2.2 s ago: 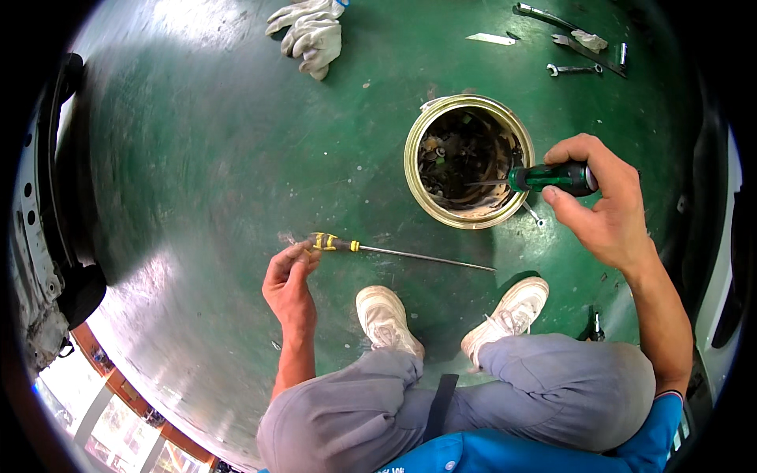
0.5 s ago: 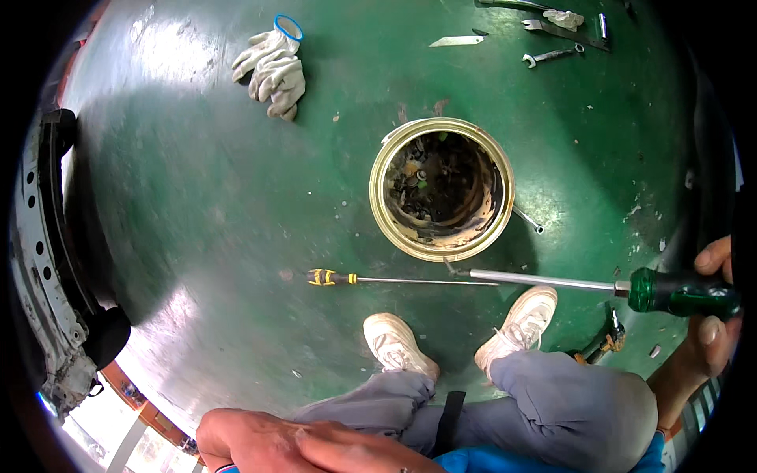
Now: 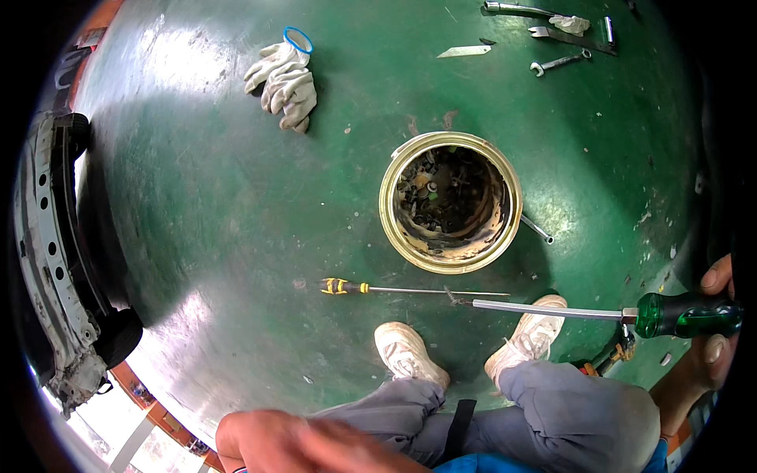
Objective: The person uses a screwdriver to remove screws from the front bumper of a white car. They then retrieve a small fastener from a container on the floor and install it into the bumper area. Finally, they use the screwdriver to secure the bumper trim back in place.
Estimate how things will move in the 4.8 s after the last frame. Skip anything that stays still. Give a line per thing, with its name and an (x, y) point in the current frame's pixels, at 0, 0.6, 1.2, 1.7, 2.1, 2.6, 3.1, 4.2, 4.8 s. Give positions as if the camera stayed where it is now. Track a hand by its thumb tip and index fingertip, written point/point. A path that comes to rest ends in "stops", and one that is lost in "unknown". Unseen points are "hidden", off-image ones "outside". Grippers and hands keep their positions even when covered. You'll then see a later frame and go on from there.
green and black handled screwdriver: (627, 315) (590, 324) (500, 224) (470, 241) (498, 244) (500, 212) (509, 208) (491, 227) (579, 245)
small metal clip fastener: (455, 298) (414, 322) (411, 318) hidden hidden hidden hidden hidden hidden
left hand: outside (394, 312)/(413, 303) (403, 313)/(410, 305) (397, 316)/(403, 306) (396, 315)/(400, 302) (404, 318)/(406, 307) (404, 314)/(401, 305) (403, 308)/(405, 300) (383, 276)/(384, 278)
right hand: (708, 349)/(735, 270) (666, 357)/(698, 288) (518, 267)/(521, 253) (504, 285)/(508, 260) (528, 280)/(535, 258) (522, 239)/(528, 200) (527, 229)/(537, 194) (514, 274)/(515, 261) (605, 209)/(604, 206)

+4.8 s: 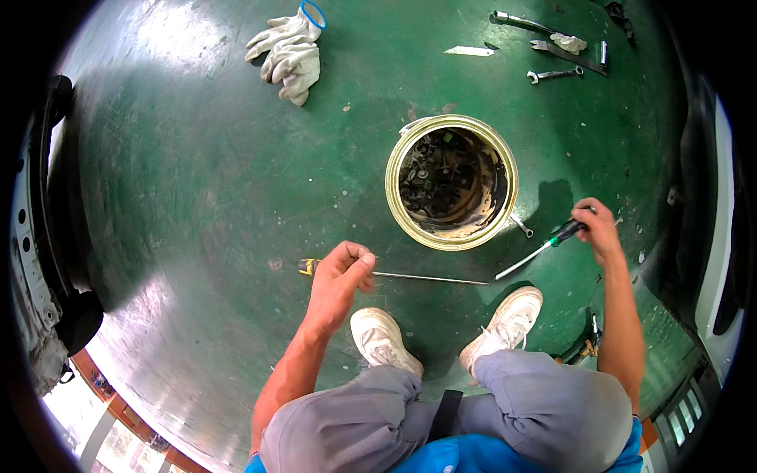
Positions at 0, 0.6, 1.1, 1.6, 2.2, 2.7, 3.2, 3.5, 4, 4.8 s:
green and black handled screwdriver: (552, 241) (505, 265) (505, 265) (505, 265) (505, 265) (505, 265) (505, 265) (505, 265) (505, 265) hidden
left hand: (368, 258)/(368, 261) (384, 269)/(380, 279) (375, 268)/(373, 279) (380, 269)/(378, 280) (378, 268)/(377, 280) (366, 344)/(368, 291) unknown
right hand: (579, 209)/(578, 206) (466, 180)/(466, 178) (474, 174)/(473, 171) (461, 163)/(463, 166) (448, 152)/(447, 151) (512, 297)/(487, 291) unknown

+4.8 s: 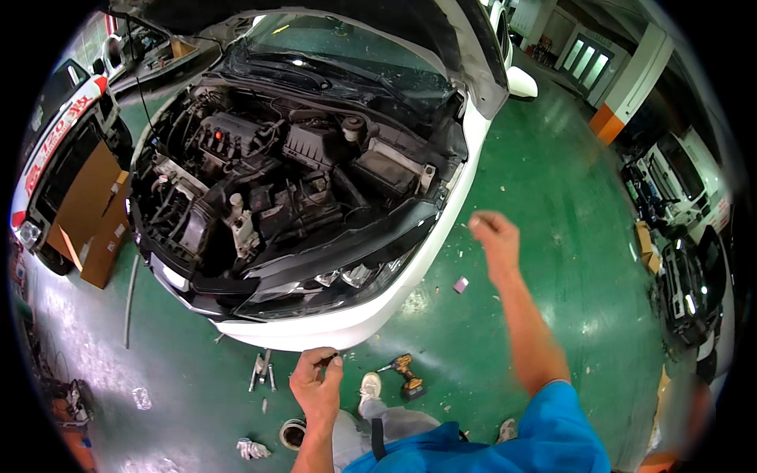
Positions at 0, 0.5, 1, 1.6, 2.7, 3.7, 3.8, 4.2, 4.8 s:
left hand: (337, 361)/(332, 354) (377, 288)/(375, 280) (378, 263)/(375, 256) (380, 274)/(378, 265) (436, 155)/(429, 145) (499, 76)/(492, 68) (498, 76)/(492, 68) (500, 71)/(493, 62) (501, 76)/(498, 69)
right hand: (473, 222)/(474, 217) (501, 80)/(520, 63) (498, 76)/(511, 74) (508, 88)/(517, 76) (512, 147)/(515, 134) (519, 74)/(523, 68) (519, 71)/(522, 66) (518, 74)/(520, 65) (515, 81)/(519, 74)

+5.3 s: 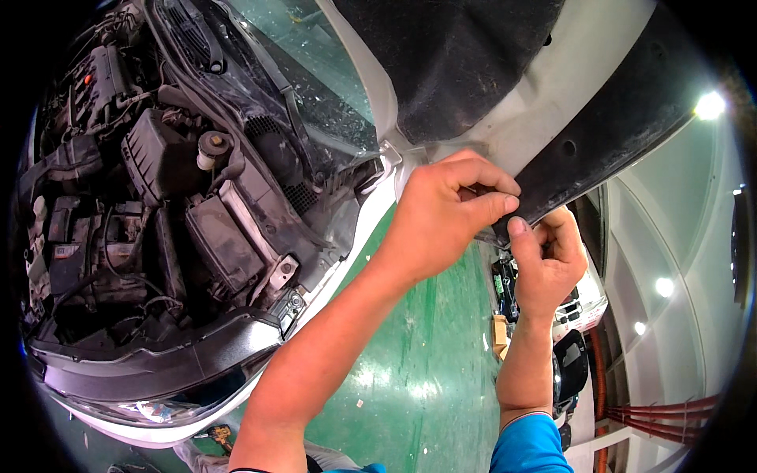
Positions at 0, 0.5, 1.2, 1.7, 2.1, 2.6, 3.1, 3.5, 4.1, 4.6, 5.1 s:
left hand: (508, 205)/(507, 192) (506, 197)/(496, 189) (493, 187)/(481, 188) (406, 259)/(400, 265) (323, 314)/(324, 320) (306, 333)/(307, 340) (221, 463)/(223, 461) outside unknown
right hand: (511, 222)/(528, 217) (509, 226)/(527, 215) (502, 232)/(522, 211) (550, 173)/(587, 145) (583, 110)/(614, 111) (594, 77)/(606, 86) (432, 298)/(433, 256) outside unknown

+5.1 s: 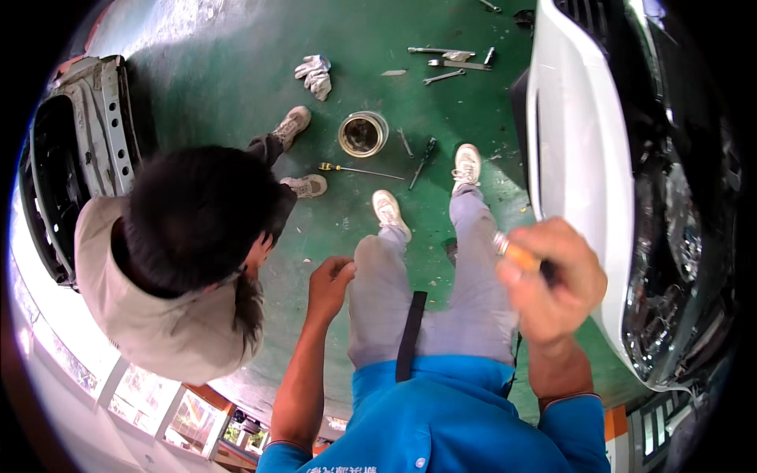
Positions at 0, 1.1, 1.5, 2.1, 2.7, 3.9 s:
cigarette butt: (516, 253) (438, 160) (441, 162) (447, 169) stops
left hand: (351, 263)/(351, 261) (360, 162)/(360, 155) (374, 151)/(380, 143) (358, 146)/(364, 139) (348, 156)/(351, 146) (339, 145)/(343, 138)
right hand: (496, 255)/(508, 227) (438, 163)/(439, 159) (441, 166)/(441, 162) (447, 173)/(448, 168) stops

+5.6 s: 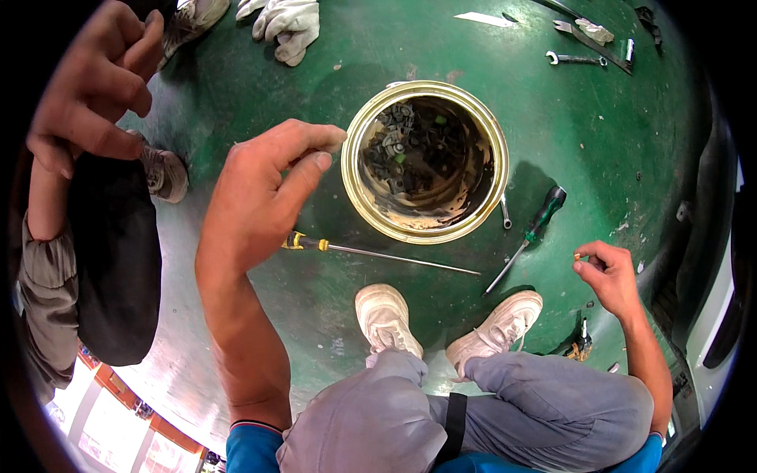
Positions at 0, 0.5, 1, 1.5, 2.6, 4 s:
left hand: (320, 158)/(336, 142) (343, 186)/(372, 157) (417, 203)/(415, 179) (383, 194)/(403, 158) (371, 146)/(391, 119) (401, 172)/(429, 160)

